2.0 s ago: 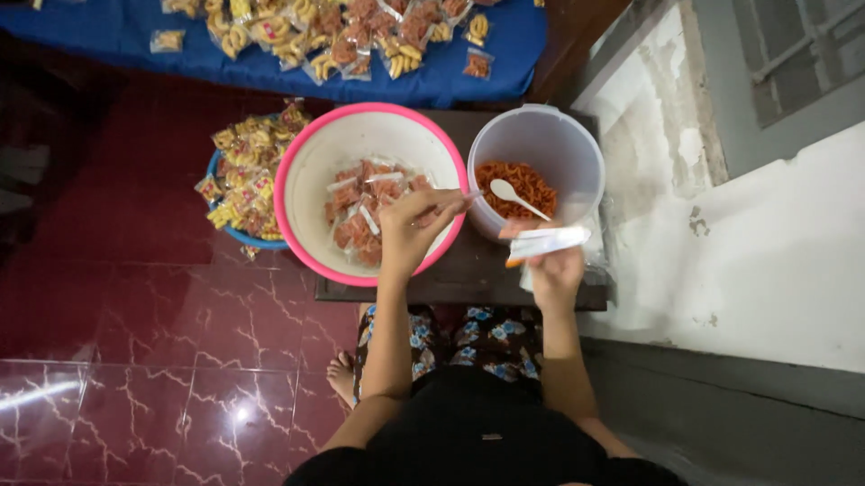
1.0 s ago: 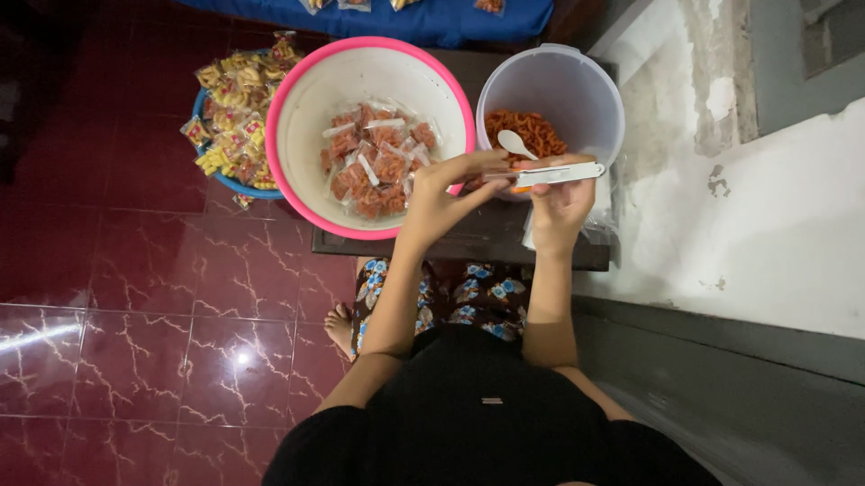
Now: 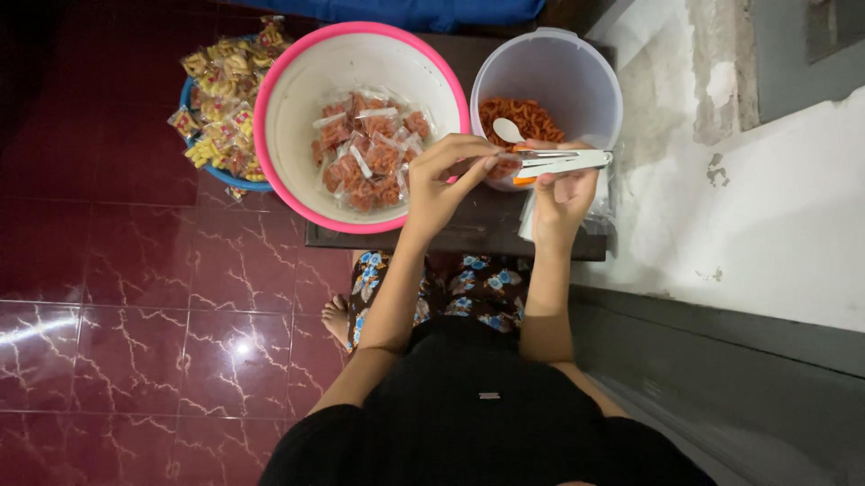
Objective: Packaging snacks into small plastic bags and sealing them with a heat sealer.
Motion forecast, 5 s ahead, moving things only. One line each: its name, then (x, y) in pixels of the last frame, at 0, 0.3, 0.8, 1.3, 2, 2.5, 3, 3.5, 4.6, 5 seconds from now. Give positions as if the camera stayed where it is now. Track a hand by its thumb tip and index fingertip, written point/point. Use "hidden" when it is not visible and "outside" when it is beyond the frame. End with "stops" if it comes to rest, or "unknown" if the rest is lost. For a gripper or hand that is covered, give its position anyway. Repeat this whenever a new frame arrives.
white and orange mini heat sealer: (561, 163) (557, 163) (553, 163) (562, 169) (566, 165) (609, 186) (480, 215) hidden hidden (483, 210)
small clear bag of orange snacks: (506, 165) (503, 162) (506, 169) (503, 173) (507, 172) (492, 157) (480, 151) (481, 192) (383, 158) (389, 152)
left hand: (495, 158)/(497, 148) (499, 157)/(500, 146) (505, 161)/(505, 143) (519, 198)/(515, 155) (519, 193)/(514, 143) (490, 168)/(475, 122) (478, 155)/(459, 119) (484, 193)/(473, 168) (370, 208)/(385, 222) (393, 199)/(408, 217)
right hand: (545, 172)/(561, 146) (538, 174)/(555, 147) (523, 177)/(548, 149) (542, 180)/(558, 157) (546, 177)/(561, 156) (595, 197)/(599, 165) (473, 219)/(476, 197) (488, 209)/(486, 196) (362, 154)/(365, 145) (453, 213)/(446, 208)

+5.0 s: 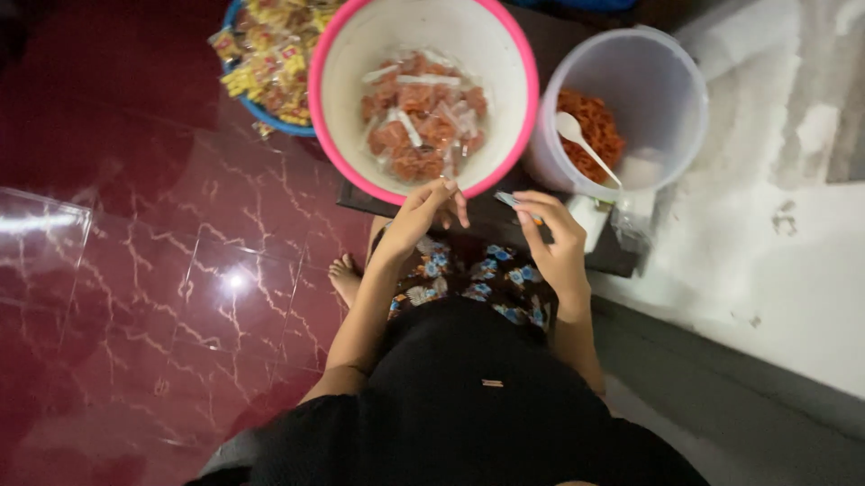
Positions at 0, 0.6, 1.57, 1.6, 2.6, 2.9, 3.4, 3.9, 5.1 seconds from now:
small empty clear plastic bag: hidden (601, 218) (623, 242) (625, 243) (618, 207) (602, 213) (581, 213) (602, 223) (581, 220)
left hand: (455, 182)/(465, 204) (545, 192)/(548, 213) (568, 208)/(571, 227) (577, 211)/(579, 224) (600, 213)/(603, 206) (591, 221)/(594, 212) (584, 224)/(598, 207) (597, 229)/(620, 210) (582, 214)/(595, 200)
right hand: (519, 212)/(512, 204) (593, 227)/(607, 216) (620, 241)/(632, 236) (623, 241)/(635, 236) (622, 219)/(620, 216) (621, 223)/(607, 218) (604, 220)/(589, 209) (612, 225)/(588, 217) (568, 233)/(570, 206)

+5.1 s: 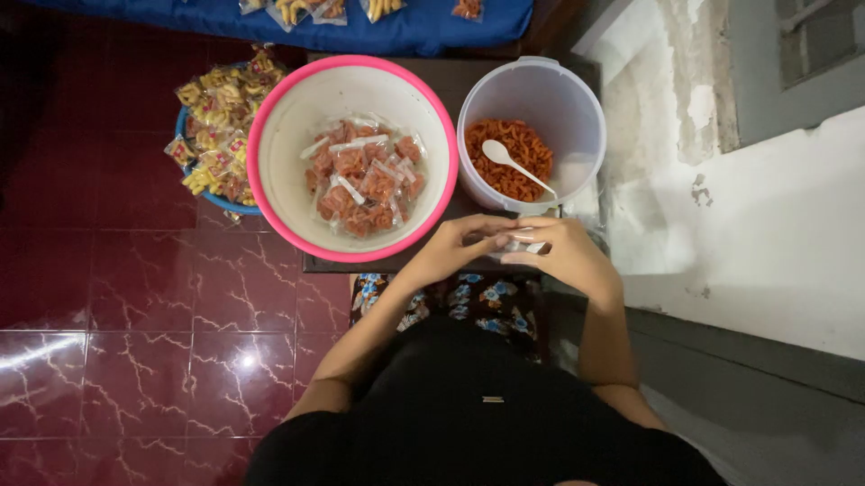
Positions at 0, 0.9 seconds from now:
small empty clear plastic bag: (511, 246) (480, 223)
left hand: (508, 241)/(517, 225) (462, 225)/(474, 214)
right hand: (503, 260)/(499, 235) (523, 171)/(530, 168)

